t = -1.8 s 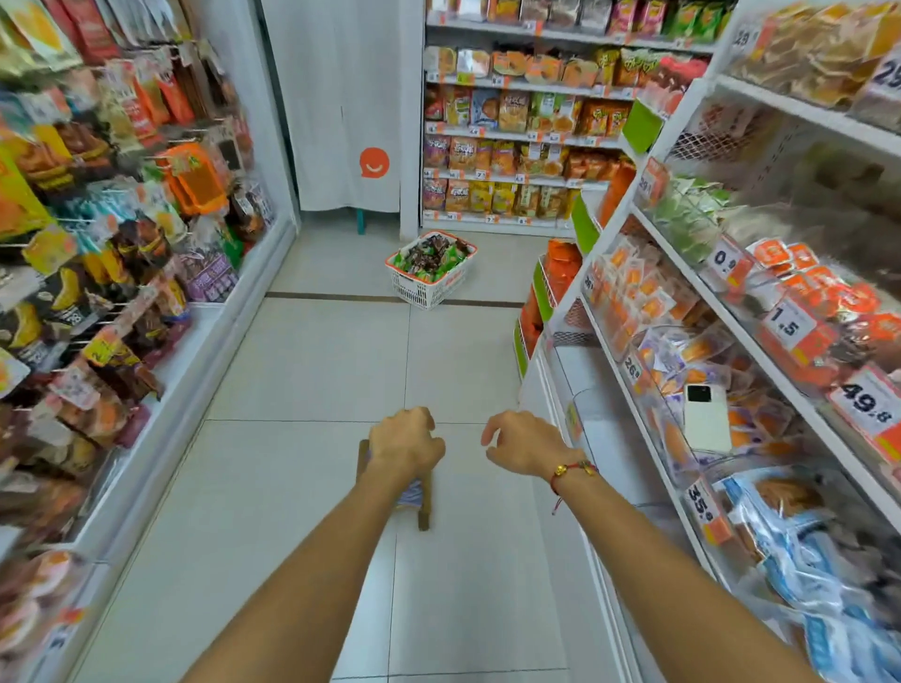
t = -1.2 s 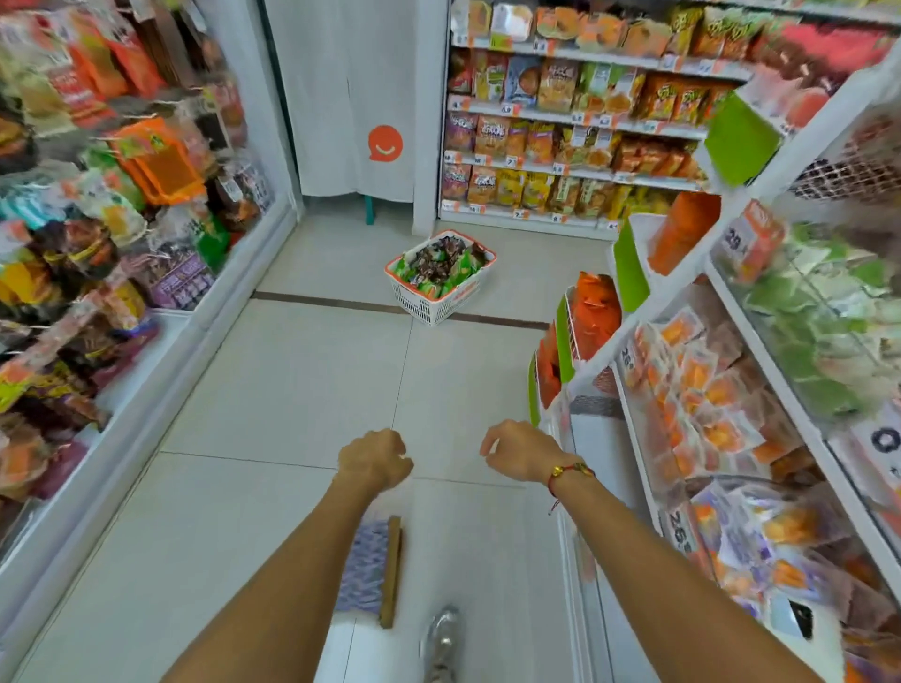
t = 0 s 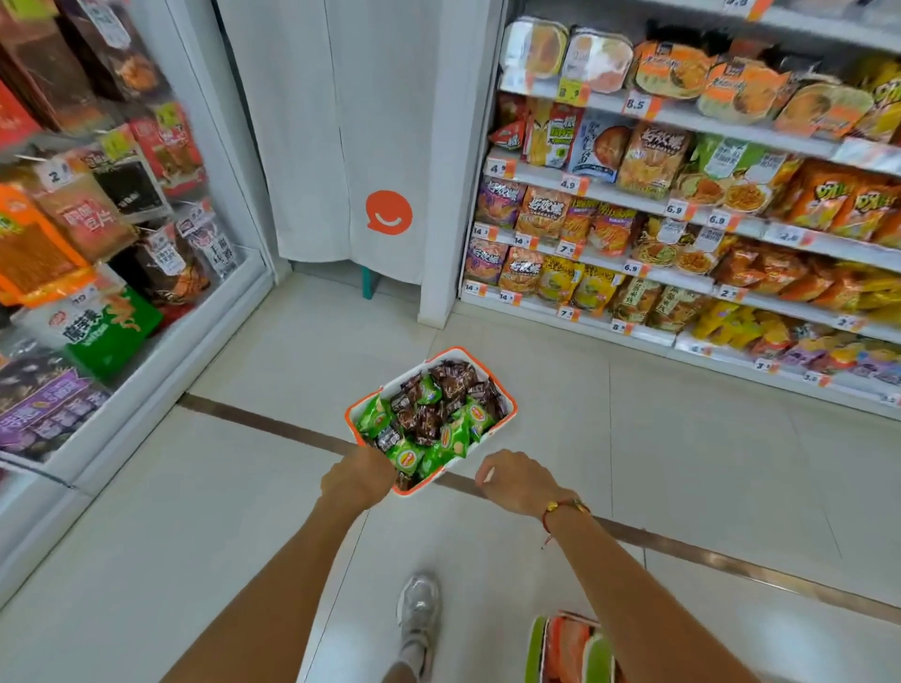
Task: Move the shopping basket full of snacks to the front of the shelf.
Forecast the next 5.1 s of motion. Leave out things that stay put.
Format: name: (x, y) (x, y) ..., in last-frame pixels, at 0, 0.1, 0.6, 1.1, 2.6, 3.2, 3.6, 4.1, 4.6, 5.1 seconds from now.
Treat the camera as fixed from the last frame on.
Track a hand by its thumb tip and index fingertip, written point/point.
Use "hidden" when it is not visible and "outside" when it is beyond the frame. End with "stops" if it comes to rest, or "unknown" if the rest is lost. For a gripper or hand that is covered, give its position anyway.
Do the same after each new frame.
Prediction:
white shopping basket with orange handles: (431, 420) (431, 420) (431, 420) (429, 429) (432, 416) (421, 379) (427, 375) (428, 459) outside outside
left hand: (388, 468)/(385, 464) (394, 443)/(389, 442) (399, 391)/(398, 392) (375, 444)/(352, 446) (452, 416)/(455, 406) (441, 383)/(455, 380) (432, 380)/(444, 386) (401, 471)/(414, 486) outside outside
right hand: (482, 477)/(473, 481) (478, 450)/(475, 452) (487, 375)/(482, 379) (482, 393)/(489, 376) (429, 386)/(428, 390) (442, 341)/(440, 345) (457, 337)/(453, 342) (474, 452)/(470, 451) outside outside

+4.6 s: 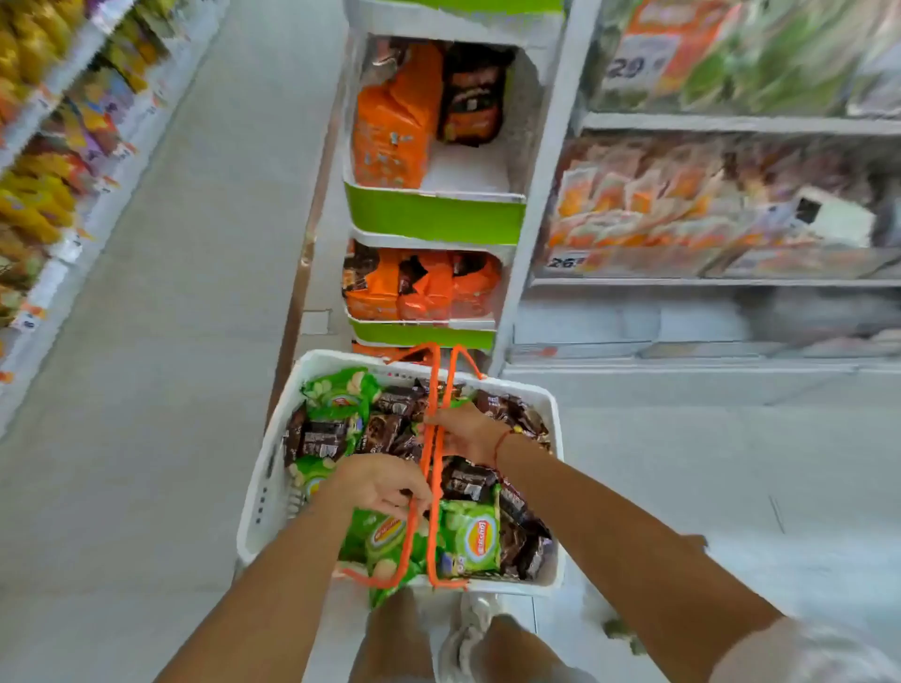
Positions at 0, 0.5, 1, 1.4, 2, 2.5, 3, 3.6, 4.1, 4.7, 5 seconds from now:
white shopping basket with orange handles: (404, 475) (543, 459) (616, 470) (631, 465) (623, 441) (636, 447) (651, 461) (622, 451) (605, 457) (604, 453) (592, 445)
left hand: (420, 512)/(431, 498) (590, 508)/(606, 502) (697, 506)/(711, 505) (681, 468)/(686, 460) (652, 421)/(650, 419) (681, 440)/(675, 451) (679, 443)/(681, 450) (638, 445)/(645, 452) unknown
right hand: (419, 423)/(421, 420) (612, 425)/(607, 425) (719, 434)/(713, 433) (748, 439)/(762, 444) (737, 404)/(747, 402) (752, 395)/(765, 395) (751, 411)/(768, 411) (699, 413)/(707, 420) (669, 420)/(669, 424) (687, 420)/(679, 416) (707, 421)/(705, 426)

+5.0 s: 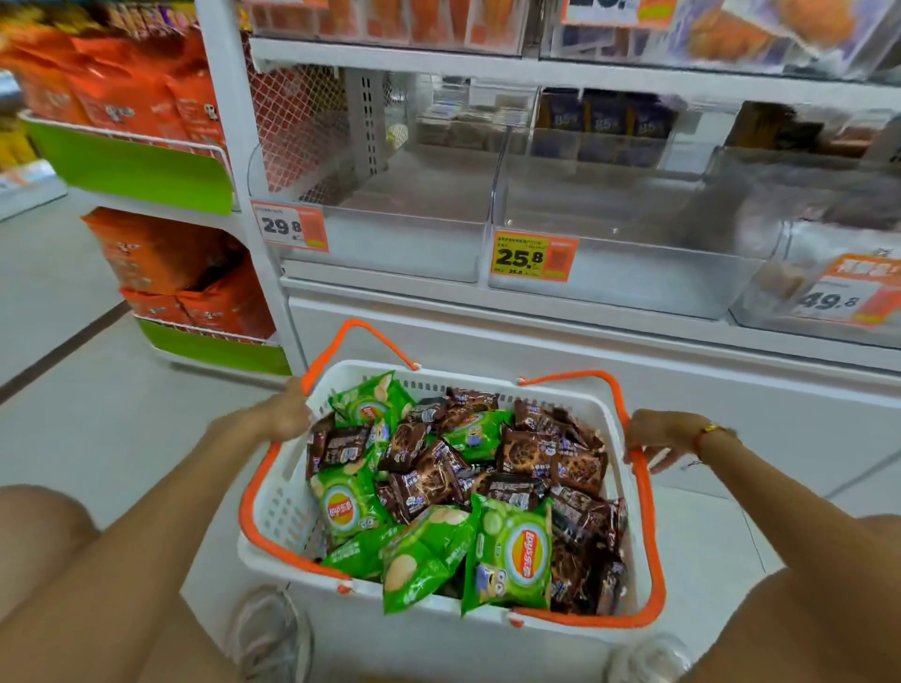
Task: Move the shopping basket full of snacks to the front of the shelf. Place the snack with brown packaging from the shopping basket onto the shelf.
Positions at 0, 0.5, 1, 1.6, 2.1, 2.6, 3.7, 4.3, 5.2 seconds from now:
white shopping basket with orange handles: (450, 496) (460, 502) (496, 515) (497, 504) stops
brown cookie snack pack: (427, 413) (427, 413) (427, 413) (427, 413) (470, 422) (495, 394) (548, 207) (535, 200) (528, 205)
left hand: (307, 419)/(311, 393) (295, 444)/(285, 423) (330, 449)/(326, 423) (401, 393)/(417, 371) (463, 421)/(468, 402) (472, 404)/(478, 387) (507, 158)/(507, 153) (504, 167)/(507, 152) (508, 171)/(507, 152)
right hand: (629, 438)/(624, 449) (615, 463)/(622, 456) (665, 470)/(667, 462) (555, 404)/(544, 398) (486, 417)/(475, 399) (501, 368)/(518, 386) (548, 190)/(553, 190) (526, 193)/(541, 185) (521, 212)/(520, 184)

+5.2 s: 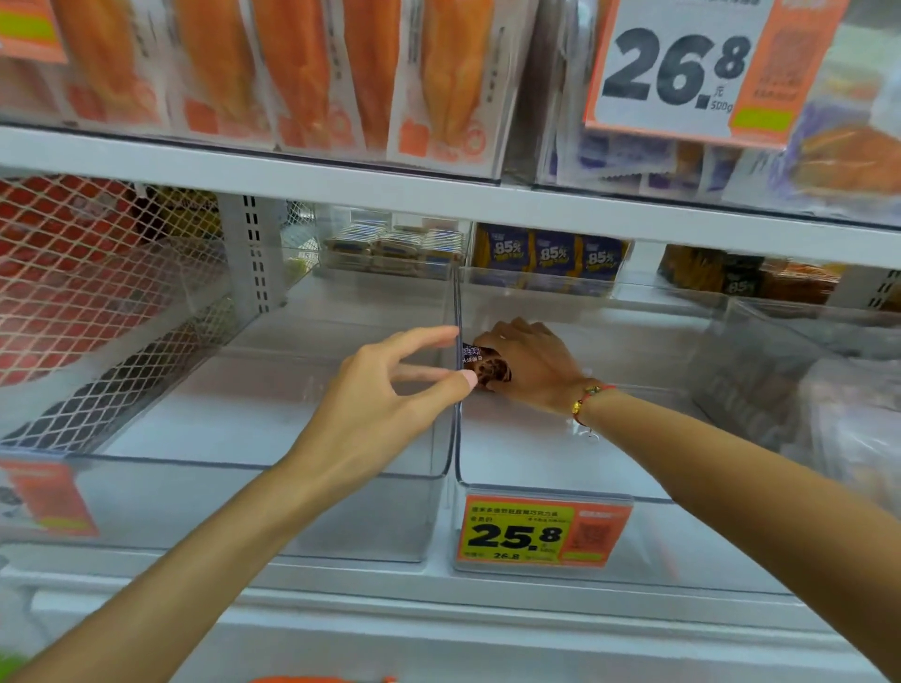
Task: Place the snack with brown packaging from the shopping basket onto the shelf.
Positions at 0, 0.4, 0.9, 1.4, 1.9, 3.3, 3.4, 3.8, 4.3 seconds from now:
brown cookie snack pack: hidden hidden outside outside outside (546, 645) (560, 567) (536, 377) (493, 374)
left hand: (482, 374)/(470, 325) (479, 373)/(471, 322) (477, 374)/(456, 358) outside outside (510, 672)/(499, 631) (527, 568)/(514, 529) (446, 343)/(453, 340) (466, 354)/(471, 323)
right hand: (478, 378)/(474, 338) (478, 373)/(473, 334) (560, 439)/(538, 411) outside outside (553, 682)/(569, 517) (564, 581)/(563, 469) (551, 387)/(544, 343) (494, 377)/(483, 345)

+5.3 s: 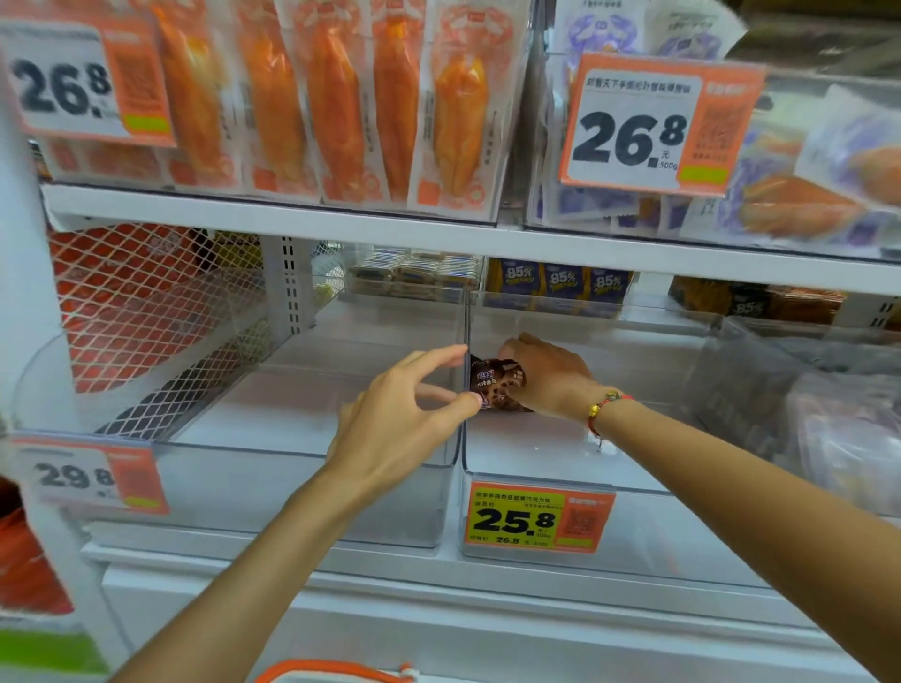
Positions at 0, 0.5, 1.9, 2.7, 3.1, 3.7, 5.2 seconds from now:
brown cookie snack pack: hidden hidden outside outside (519, 476) (511, 391) (499, 389)
left hand: (484, 390)/(474, 341) (482, 400)/(467, 370) outside outside (519, 479)/(512, 472) (465, 370)/(472, 337) (466, 372)/(477, 348)
right hand: (505, 381)/(496, 355) (554, 470)/(536, 457) outside (551, 682)/(545, 655) (547, 519)/(545, 466) (518, 401)/(511, 372) (511, 384)/(504, 352)

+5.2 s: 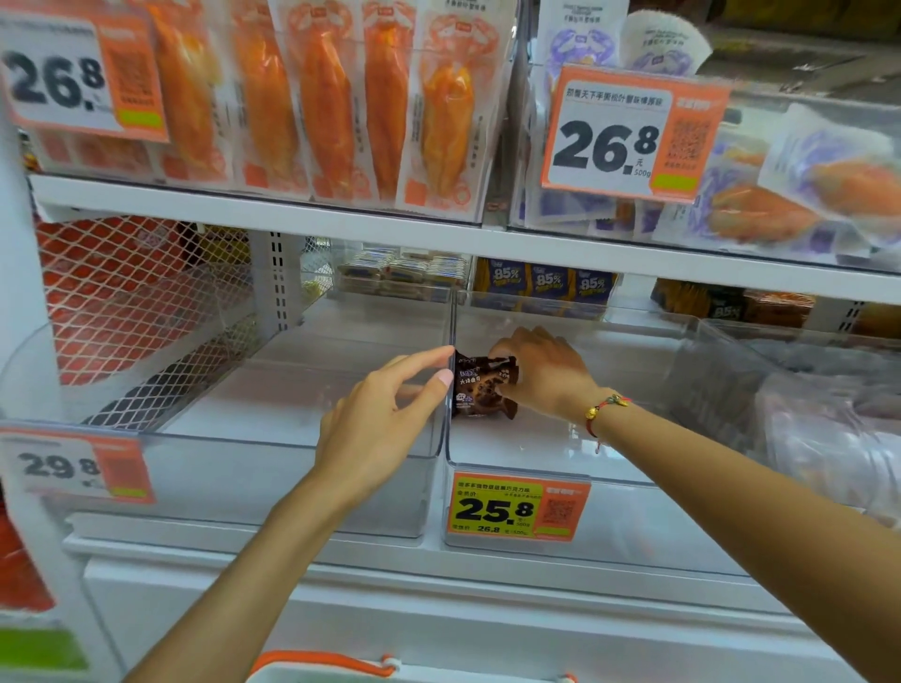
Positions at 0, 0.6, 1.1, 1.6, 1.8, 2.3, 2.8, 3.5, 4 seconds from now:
brown cookie snack pack: outside outside outside outside outside (520, 673) (562, 388) (490, 408) (486, 398)
left hand: (450, 366)/(461, 343) (447, 489)/(437, 468) outside outside outside (467, 623)/(466, 594) (466, 392)/(458, 356) (458, 383)/(453, 351) (460, 386)/(459, 353)
right hand: (496, 381)/(489, 350) (553, 563)/(547, 543) outside outside outside (554, 601)/(545, 581) (547, 384)/(545, 354) (489, 405)/(484, 377) (488, 392)/(475, 371)

